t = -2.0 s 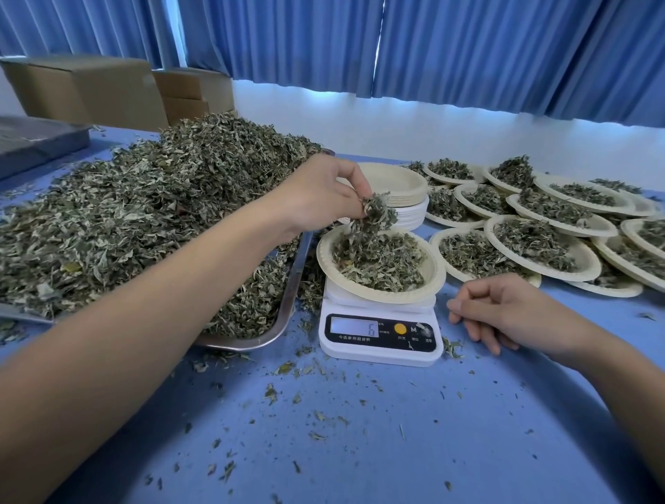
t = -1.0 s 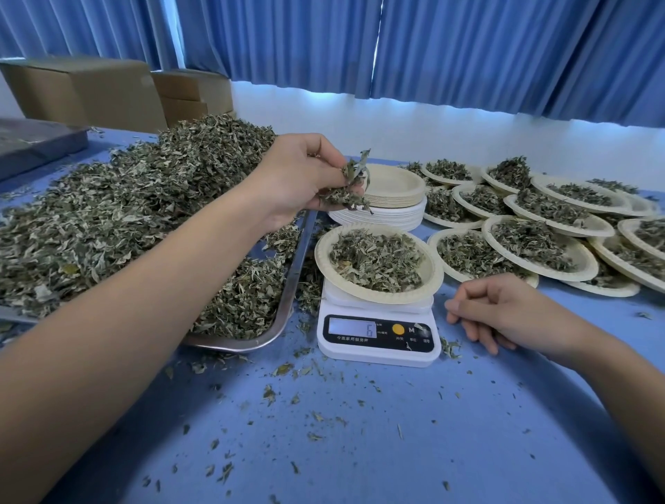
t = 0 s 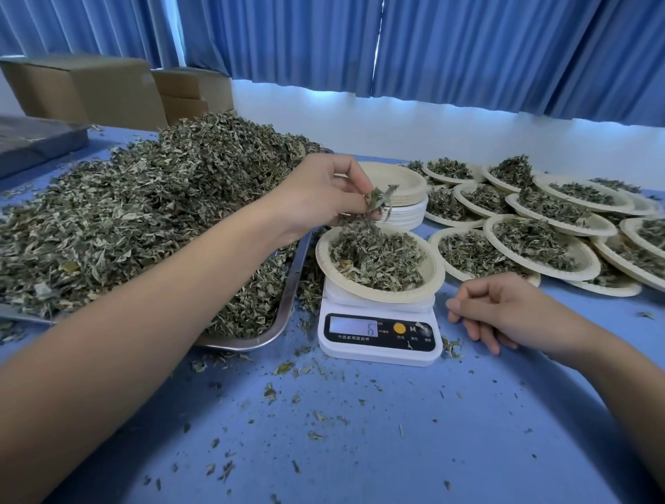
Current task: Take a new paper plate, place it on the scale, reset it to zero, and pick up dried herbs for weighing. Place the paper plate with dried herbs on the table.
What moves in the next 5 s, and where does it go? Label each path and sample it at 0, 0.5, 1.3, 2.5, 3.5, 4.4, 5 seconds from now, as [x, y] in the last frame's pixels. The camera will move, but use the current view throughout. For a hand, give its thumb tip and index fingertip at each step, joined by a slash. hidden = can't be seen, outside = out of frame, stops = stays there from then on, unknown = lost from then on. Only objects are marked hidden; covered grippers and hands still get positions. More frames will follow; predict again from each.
beige paper plate: [380, 262] [380, 262] [380, 262] [380, 262] [471, 243] outside outside
pinch of dried herbs: [372, 209] [352, 190] [369, 220] [361, 240] hidden hidden hidden
left hand: [362, 210]/[364, 196] [349, 188]/[347, 173] [366, 221]/[368, 210] [367, 191]/[374, 161] [426, 209]/[434, 200] outside outside
right hand: [447, 302]/[457, 323] [447, 303]/[456, 323] [448, 303]/[457, 324] [447, 303]/[456, 323] [537, 249]/[555, 265] outside outside

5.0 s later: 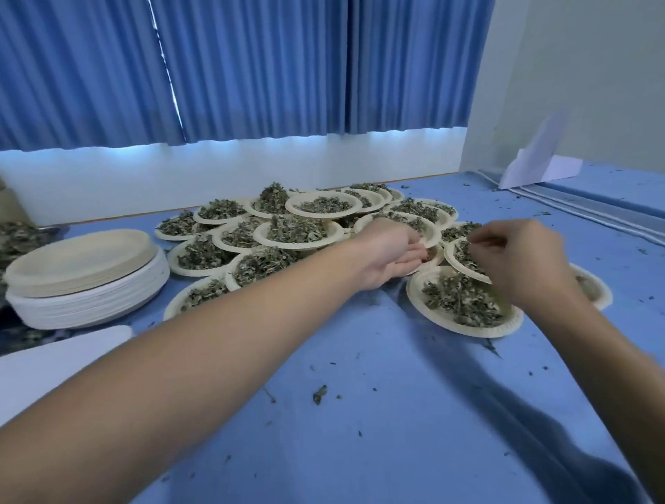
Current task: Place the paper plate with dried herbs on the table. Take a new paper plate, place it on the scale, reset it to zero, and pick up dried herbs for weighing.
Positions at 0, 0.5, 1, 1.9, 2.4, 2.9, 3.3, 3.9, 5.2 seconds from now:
beige paper plate: [81, 259] [81, 259] [74, 256] [57, 242] [23, 273] [58, 373] [24, 398] [46, 389] [46, 389]
left hand: [411, 242]/[415, 243] [145, 262]/[166, 248] [16, 280]/[42, 276] [17, 253]/[37, 254] outside/[1, 302] outside outside outside outside
right hand: [483, 248]/[468, 246] [173, 255]/[164, 260] [57, 279]/[52, 282] [21, 249]/[57, 259] outside/[20, 296] [78, 341]/[89, 348] [157, 337]/[191, 373] [159, 356]/[190, 383] [151, 363]/[191, 383]

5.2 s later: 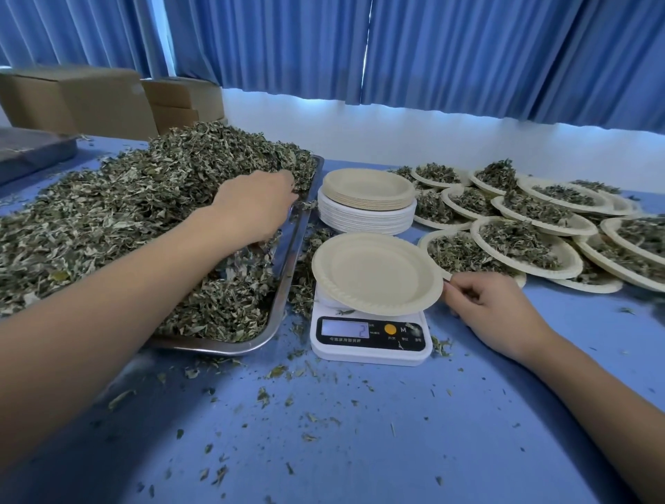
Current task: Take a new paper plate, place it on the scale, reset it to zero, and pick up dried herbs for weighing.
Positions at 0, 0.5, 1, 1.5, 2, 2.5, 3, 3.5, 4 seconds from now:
beige paper plate: [377, 272] [377, 272] [377, 272] [377, 272] [377, 272] [377, 272] [386, 275] [613, 284] outside
handful of dried herbs: hidden [359, 220] [384, 261] [375, 263] [372, 265] [372, 265] [382, 267] [597, 275] outside
left hand: [293, 187]/[278, 192] [375, 146]/[364, 173] [413, 207]/[387, 223] [390, 237]/[383, 232] [296, 221]/[300, 230] [289, 224]/[280, 240] [345, 262]/[337, 246] [528, 265]/[520, 254] outside
right hand: [442, 284]/[466, 312] [442, 283]/[463, 312] [442, 284]/[464, 314] [443, 284]/[464, 313] [442, 283]/[460, 313] [445, 271]/[457, 309] [443, 271]/[453, 305] outside outside

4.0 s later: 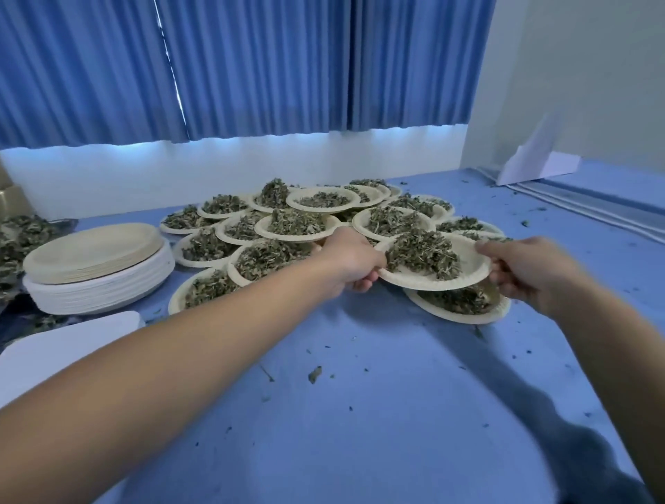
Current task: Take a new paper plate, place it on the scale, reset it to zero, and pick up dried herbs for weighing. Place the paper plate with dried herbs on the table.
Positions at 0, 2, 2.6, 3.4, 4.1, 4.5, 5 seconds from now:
beige paper plate: [431, 260] [443, 212] [318, 210] [318, 210] [318, 210] [318, 210] hidden
beige paper plate: [93, 250] [93, 250] [92, 249] [90, 247] [87, 238] [60, 248] [59, 354]
handful of dried herbs: [424, 254] [441, 207] [325, 207] [325, 207] [325, 207] [325, 207] hidden
left hand: [378, 267]/[378, 265] [371, 204]/[385, 196] [167, 221]/[194, 229] [63, 263]/[66, 279] [54, 252]/[50, 266] [30, 261]/[44, 267] outside/[10, 388]
right hand: [472, 247]/[487, 258] [482, 204]/[484, 200] [192, 226]/[194, 230] [68, 262]/[105, 272] [105, 244]/[89, 244] [52, 252]/[80, 251] [147, 299]/[156, 330]

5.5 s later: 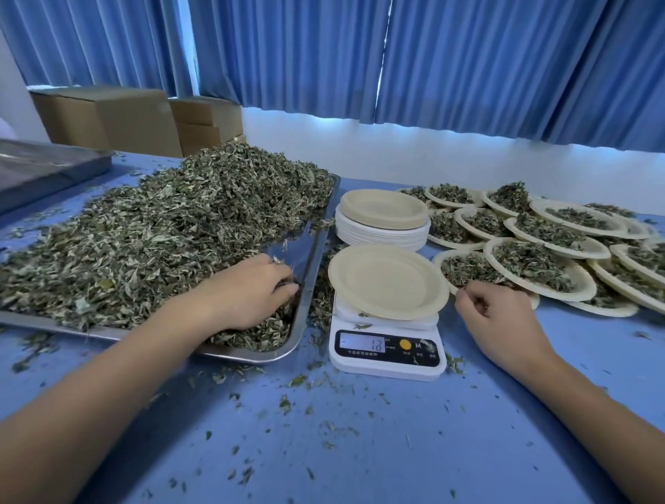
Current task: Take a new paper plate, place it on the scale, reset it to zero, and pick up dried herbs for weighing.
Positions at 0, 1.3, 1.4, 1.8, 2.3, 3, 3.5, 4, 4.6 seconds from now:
handful of dried herbs: hidden [385, 254] [382, 274] [376, 272] [376, 272] [376, 272] [376, 272] [376, 272] [388, 270]
left hand: [296, 285]/[288, 288] [398, 206]/[388, 226] [410, 238]/[392, 250] [341, 223]/[350, 232] [296, 246]/[306, 248] [345, 237]/[347, 228] [292, 304]/[287, 301] [279, 323]/[284, 313] [348, 260]/[326, 266]
right hand: [462, 291]/[482, 317] [458, 294]/[485, 320] [458, 295]/[484, 320] [460, 294]/[484, 319] [460, 295]/[481, 321] [458, 295]/[479, 321] [456, 296]/[477, 323] [457, 291]/[473, 322] [444, 288]/[454, 311]

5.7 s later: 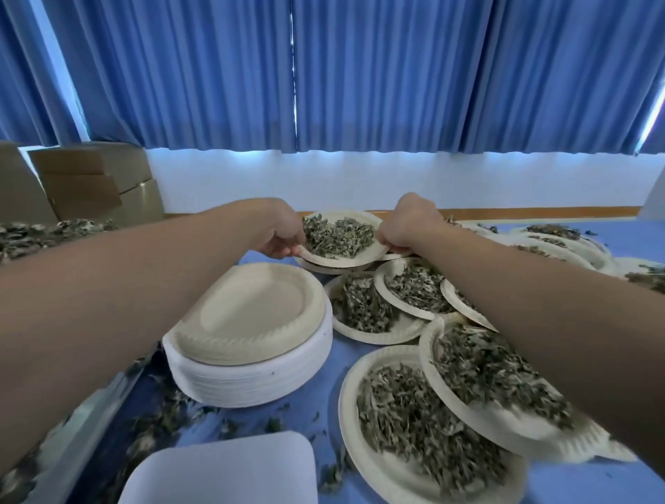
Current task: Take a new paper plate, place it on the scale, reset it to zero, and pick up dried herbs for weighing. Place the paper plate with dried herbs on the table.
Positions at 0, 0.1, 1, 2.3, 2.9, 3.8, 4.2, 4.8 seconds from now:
beige paper plate: [341, 238] [344, 245] [366, 260] stops
beige paper plate: [253, 310] [253, 310] [253, 310] [243, 300] [240, 285] outside outside outside
handful of dried herbs: [337, 236] [339, 244] [359, 261] stops
left hand: [296, 244]/[298, 249] [304, 254]/[304, 261] [313, 244]/[307, 254] [212, 341]/[224, 340] [186, 309]/[198, 310] outside outside outside
right hand: [387, 232]/[392, 232] [388, 239]/[392, 236] [368, 235]/[363, 237] [253, 333]/[265, 332] [283, 297]/[265, 296] [388, 503]/outside outside outside

